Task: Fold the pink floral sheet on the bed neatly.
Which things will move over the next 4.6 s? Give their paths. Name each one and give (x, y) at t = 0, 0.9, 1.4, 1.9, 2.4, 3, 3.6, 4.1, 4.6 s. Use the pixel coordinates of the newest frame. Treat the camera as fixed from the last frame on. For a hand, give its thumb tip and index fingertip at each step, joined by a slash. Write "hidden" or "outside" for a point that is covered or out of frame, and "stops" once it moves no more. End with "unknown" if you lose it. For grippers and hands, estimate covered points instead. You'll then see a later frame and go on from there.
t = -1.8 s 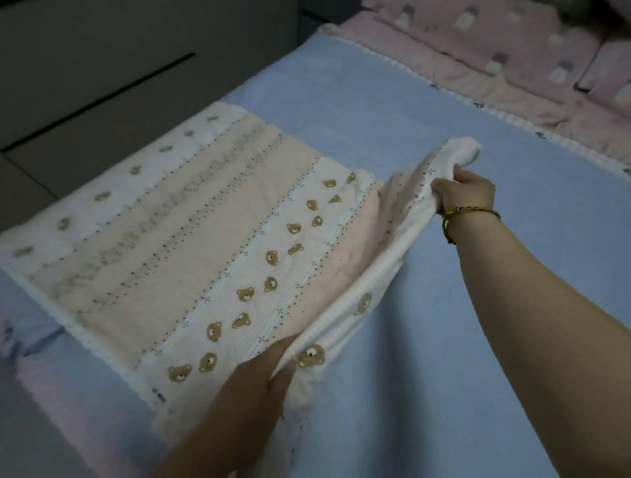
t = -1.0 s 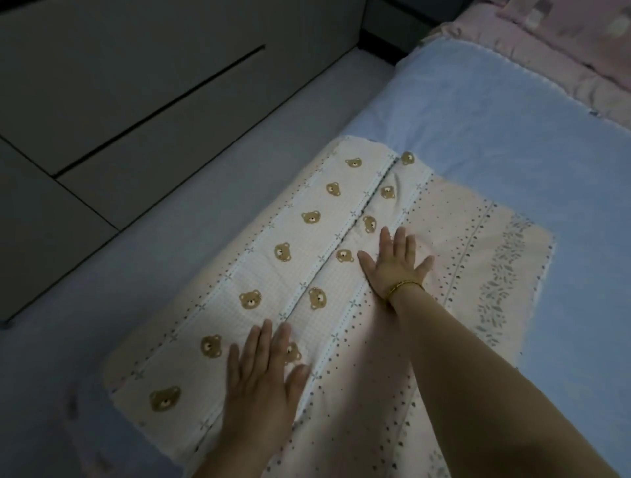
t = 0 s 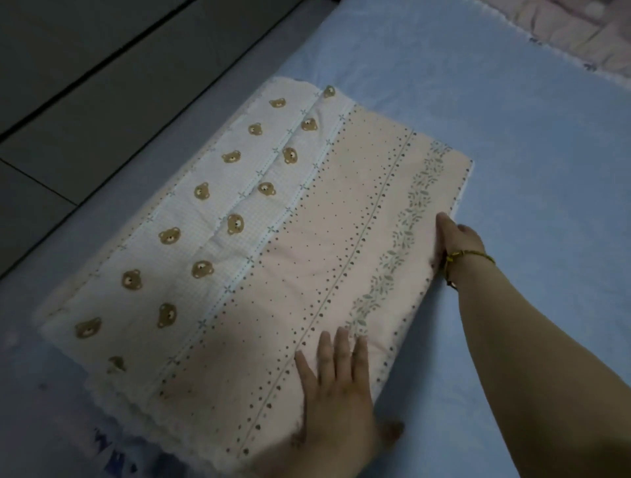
pink floral sheet with bear print: (271, 261) (356, 292) (580, 373) (568, 382) (587, 396) (603, 374) (477, 301) (520, 331) (462, 314)
blue sheet with pink ruffled edge: (547, 187) (547, 187) (547, 187) (547, 187) (547, 187) (547, 187) (512, 162) (571, 145) (410, 78)
left hand: (402, 412)/(355, 351) outside/(492, 427) outside outside/(602, 463) outside/(590, 476) (418, 472)/(354, 427) (270, 449)/(245, 371) (259, 334)/(251, 330) outside
right hand: (436, 215)/(439, 227) (612, 180)/(610, 141) outside outside outside (540, 396)/(561, 340) (321, 334)/(310, 299) (393, 330)/(378, 286) (321, 351)/(304, 305)

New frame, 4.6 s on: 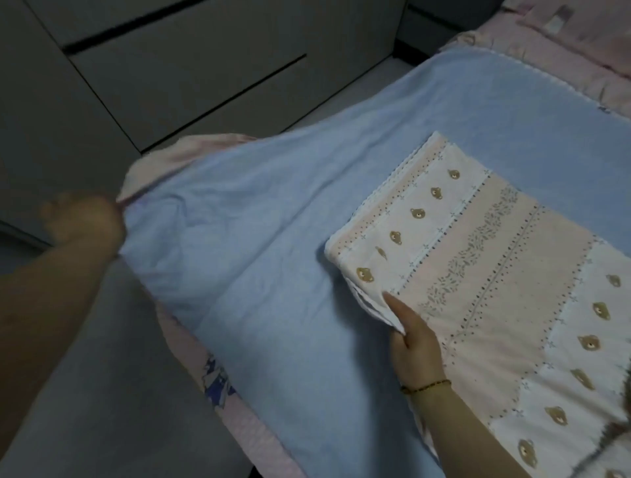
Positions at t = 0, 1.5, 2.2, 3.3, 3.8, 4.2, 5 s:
pink floral sheet with bear print: (513, 306) (590, 411) (559, 374) (544, 353) (528, 346) (523, 346) (501, 344)
blue sheet with pink ruffled edge: (483, 133) outside stops
left hand: (137, 223)/(114, 220) outside (362, 298)/(320, 304) (340, 268)/(340, 259) (338, 320)/(324, 289) (350, 255)/(329, 257) (426, 313)/(403, 272)
right hand: (393, 320)/(380, 288) outside (402, 424)/(416, 375) (405, 389)/(394, 399) (420, 360)/(427, 334) (419, 358)/(424, 337) (451, 353)/(467, 321)

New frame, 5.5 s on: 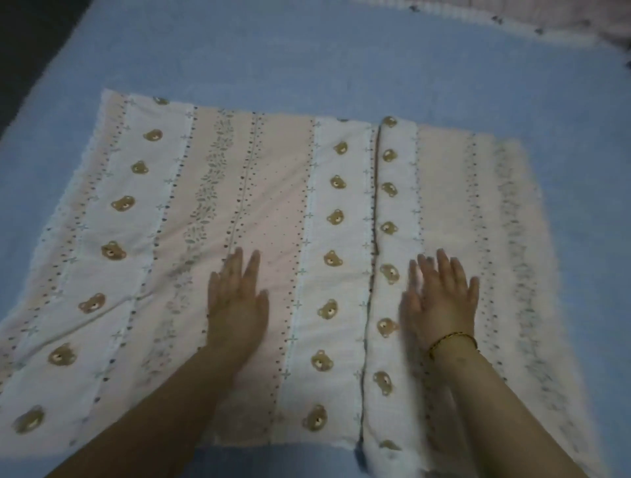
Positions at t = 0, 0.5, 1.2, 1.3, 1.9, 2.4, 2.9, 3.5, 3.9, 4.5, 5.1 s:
pink floral sheet with bear print: (301, 276) (374, 281) (431, 248) (419, 230) (220, 267) (216, 275) (225, 251) (223, 201) (272, 192) (259, 213) (254, 239)
left hand: (263, 277)/(248, 239) (535, 286)/(493, 256) (539, 231)/(542, 210) (510, 204)/(516, 181) (141, 232)/(135, 186) (196, 272)/(174, 235) (177, 245)/(140, 220) (104, 143)/(107, 141) (234, 137)/(246, 143) (206, 246)/(204, 228) (172, 322)/(164, 299)
right hand: (409, 280)/(420, 245) (556, 352)/(565, 321) (552, 372)/(567, 318) (528, 365)/(543, 297) (135, 370)/(154, 311) (323, 314)/(346, 282) (245, 220)/(275, 180) (202, 190)/(228, 183) (204, 201)/(222, 161) (240, 128)/(248, 127) (185, 266)/(141, 244)

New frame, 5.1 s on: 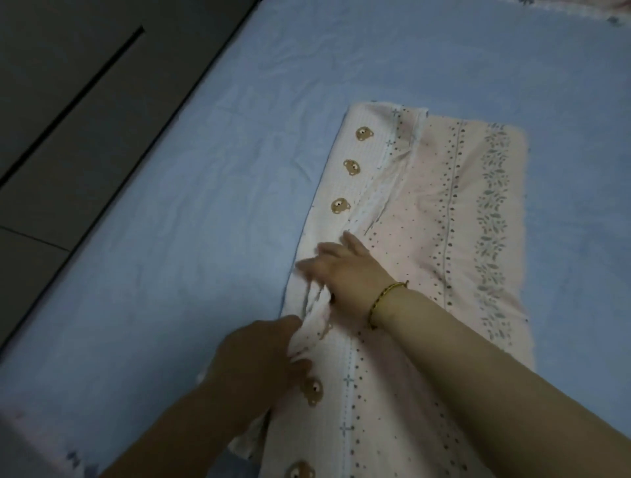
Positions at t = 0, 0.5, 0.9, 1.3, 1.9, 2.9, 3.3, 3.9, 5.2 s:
pink floral sheet with bear print: (409, 271) (420, 309) (409, 305) (414, 267) (411, 291) outside outside (429, 295) (414, 276)
left hand: (316, 338)/(306, 308) (323, 397)/(319, 367) (340, 352)/(332, 338) (350, 325)/(340, 296) (354, 321)/(343, 295) outside outside (331, 168)/(346, 200) (411, 202)/(384, 190)
right hand: (327, 278)/(291, 246) (411, 372)/(402, 352) (404, 289)/(398, 277) (380, 179)/(389, 146) (438, 238)/(455, 207) outside outside (590, 236)/(549, 243) (439, 199)/(451, 172)

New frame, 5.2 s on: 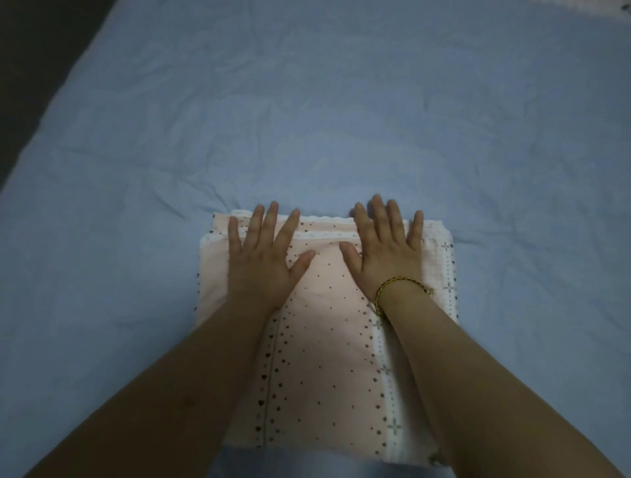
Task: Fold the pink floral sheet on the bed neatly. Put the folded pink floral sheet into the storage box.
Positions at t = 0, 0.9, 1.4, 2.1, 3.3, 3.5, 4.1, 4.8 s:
pink floral sheet with bear print: (327, 330) outside hidden hidden outside outside outside outside
left hand: (312, 242)/(288, 223) outside/(441, 330) unknown
right hand: (339, 239)/(355, 196) outside/(630, 380) unknown

